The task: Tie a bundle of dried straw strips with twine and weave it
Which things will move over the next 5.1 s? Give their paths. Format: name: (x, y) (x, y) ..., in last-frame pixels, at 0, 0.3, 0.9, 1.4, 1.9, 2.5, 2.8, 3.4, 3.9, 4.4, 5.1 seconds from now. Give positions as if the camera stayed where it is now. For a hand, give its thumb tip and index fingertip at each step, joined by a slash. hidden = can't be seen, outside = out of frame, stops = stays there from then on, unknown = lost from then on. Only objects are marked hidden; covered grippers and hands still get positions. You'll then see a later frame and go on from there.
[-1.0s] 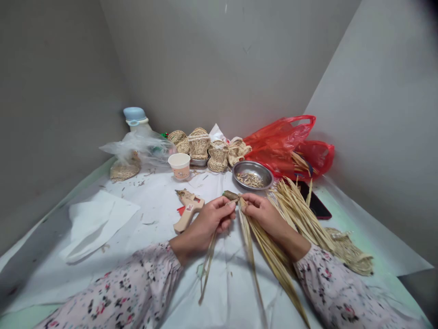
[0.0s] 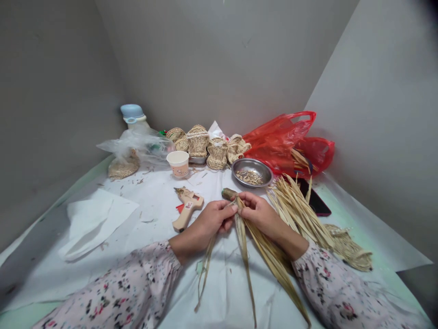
dried husk leaf bundle split into strips: (255, 231) (255, 233) (261, 225) (274, 215) (285, 213) (255, 228) (257, 229) (256, 228) (256, 230) stops
left hand: (239, 206)/(237, 216) (239, 206)/(236, 215) (242, 208)/(240, 219) (242, 210)/(240, 219) (240, 207)/(239, 217) (244, 213)/(243, 212) (239, 206)/(238, 212) (240, 208)/(240, 216) (241, 209)/(240, 215) (240, 217)/(241, 217) (239, 214)/(238, 215)
right hand: (237, 212)/(230, 200) (239, 213)/(232, 202) (246, 194)/(242, 194) (264, 181)/(264, 190) (277, 176)/(280, 182) (238, 204)/(234, 200) (240, 207)/(233, 198) (240, 204)/(231, 196) (238, 210)/(232, 199) (237, 209)/(232, 198) (239, 214)/(232, 199)

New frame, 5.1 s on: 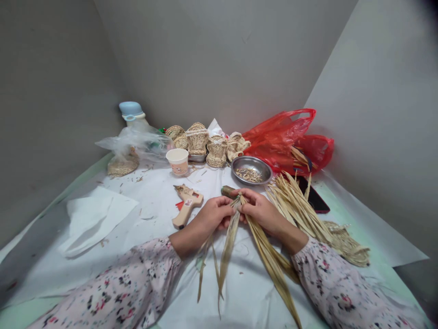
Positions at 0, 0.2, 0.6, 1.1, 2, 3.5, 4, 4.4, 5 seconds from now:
dried husk leaf bundle split into strips: (255, 228) (255, 229) (255, 229) (255, 230) (275, 212) (256, 226) stops
right hand: (238, 210)/(231, 196) (238, 209)/(231, 196) (239, 211)/(231, 198) (238, 210)/(231, 197) (268, 180)/(269, 178) (240, 206)/(234, 192) stops

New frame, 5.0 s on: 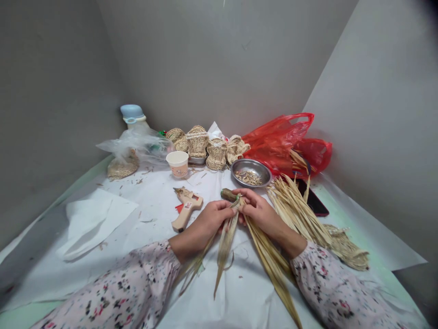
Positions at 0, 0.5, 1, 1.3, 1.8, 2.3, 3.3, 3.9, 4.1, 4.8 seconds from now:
dried husk leaf bundle split into strips: (254, 230) (253, 232) (253, 232) (256, 229) (269, 213) (283, 212) (248, 226) (242, 232) (242, 233) (244, 236)
left hand: (239, 212)/(240, 218) (238, 214)/(239, 220) (236, 210)/(234, 214) (240, 213)/(240, 218) (242, 213)/(236, 219) (239, 215)/(239, 205) (237, 204)/(237, 205) (239, 213)/(238, 207) (238, 212)/(237, 210) (240, 212)/(236, 212)
right hand: (240, 210)/(232, 194) (240, 215)/(231, 195) (239, 212)/(232, 195) (238, 202)/(235, 194) (263, 183)/(263, 177) (274, 178)/(272, 175) (240, 207)/(235, 192) (236, 203)/(232, 195) (236, 211)/(228, 201) (238, 210)/(235, 206)

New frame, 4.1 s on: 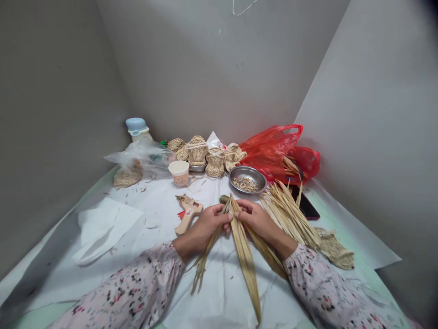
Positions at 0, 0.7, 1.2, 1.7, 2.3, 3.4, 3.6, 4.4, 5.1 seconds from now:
left hand: (235, 218)/(235, 216) (237, 218)/(234, 218) (240, 223)/(237, 217) (238, 216)/(234, 219) (237, 216)/(234, 220) (236, 216)/(233, 215) (237, 218)/(234, 217) (239, 216)/(235, 222) (241, 225)/(240, 230)
right hand: (233, 217)/(226, 208) (235, 216)/(233, 212) (235, 217)/(230, 215) (235, 216)/(232, 214) (234, 218)/(231, 216) (234, 211)/(234, 213) (234, 211)/(233, 213) (235, 206)/(234, 211) (244, 199)/(244, 205)

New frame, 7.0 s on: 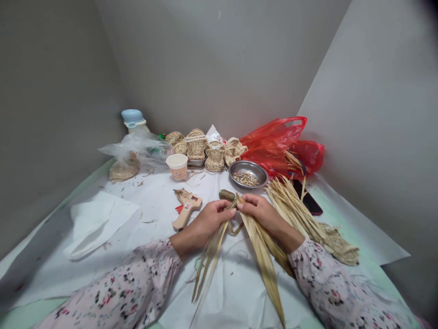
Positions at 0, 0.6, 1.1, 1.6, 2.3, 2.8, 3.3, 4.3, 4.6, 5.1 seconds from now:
dried husk leaf bundle split into strips: (251, 229) (247, 231) (245, 232) (242, 232) (247, 231) (254, 218) (274, 198) (248, 229) stops
left hand: (239, 212)/(238, 212) (240, 210)/(237, 215) (237, 208)/(231, 219) (235, 206)/(232, 211) (239, 210)/(241, 220) (246, 232)/(244, 229) (248, 240)/(245, 236) (238, 207)/(237, 205) (239, 213)/(239, 213) (240, 211)/(239, 211)
right hand: (238, 206)/(238, 208) (238, 211)/(236, 207) (237, 211)/(235, 214) (236, 209)/(235, 211) (237, 199)/(237, 204) (253, 186)/(253, 191) (271, 178)/(269, 183) (238, 206)/(238, 204) (240, 209)/(236, 202) (238, 212)/(233, 202)

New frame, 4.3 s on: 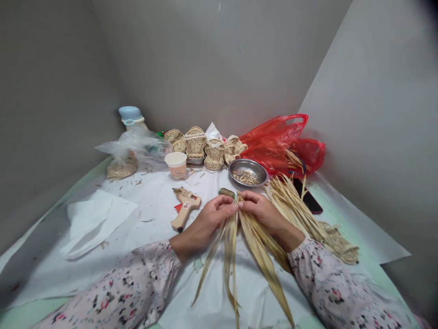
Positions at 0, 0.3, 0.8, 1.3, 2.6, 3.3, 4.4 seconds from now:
dried husk leaf bundle split into strips: (248, 228) (249, 229) (247, 231) (245, 231) (244, 232) (246, 234) (270, 196)
left hand: (238, 207)/(237, 205) (239, 212)/(238, 213) (240, 210)/(239, 210) (240, 210)/(236, 216) (239, 210)/(235, 213) (241, 214)/(241, 215) (245, 229)/(242, 228)

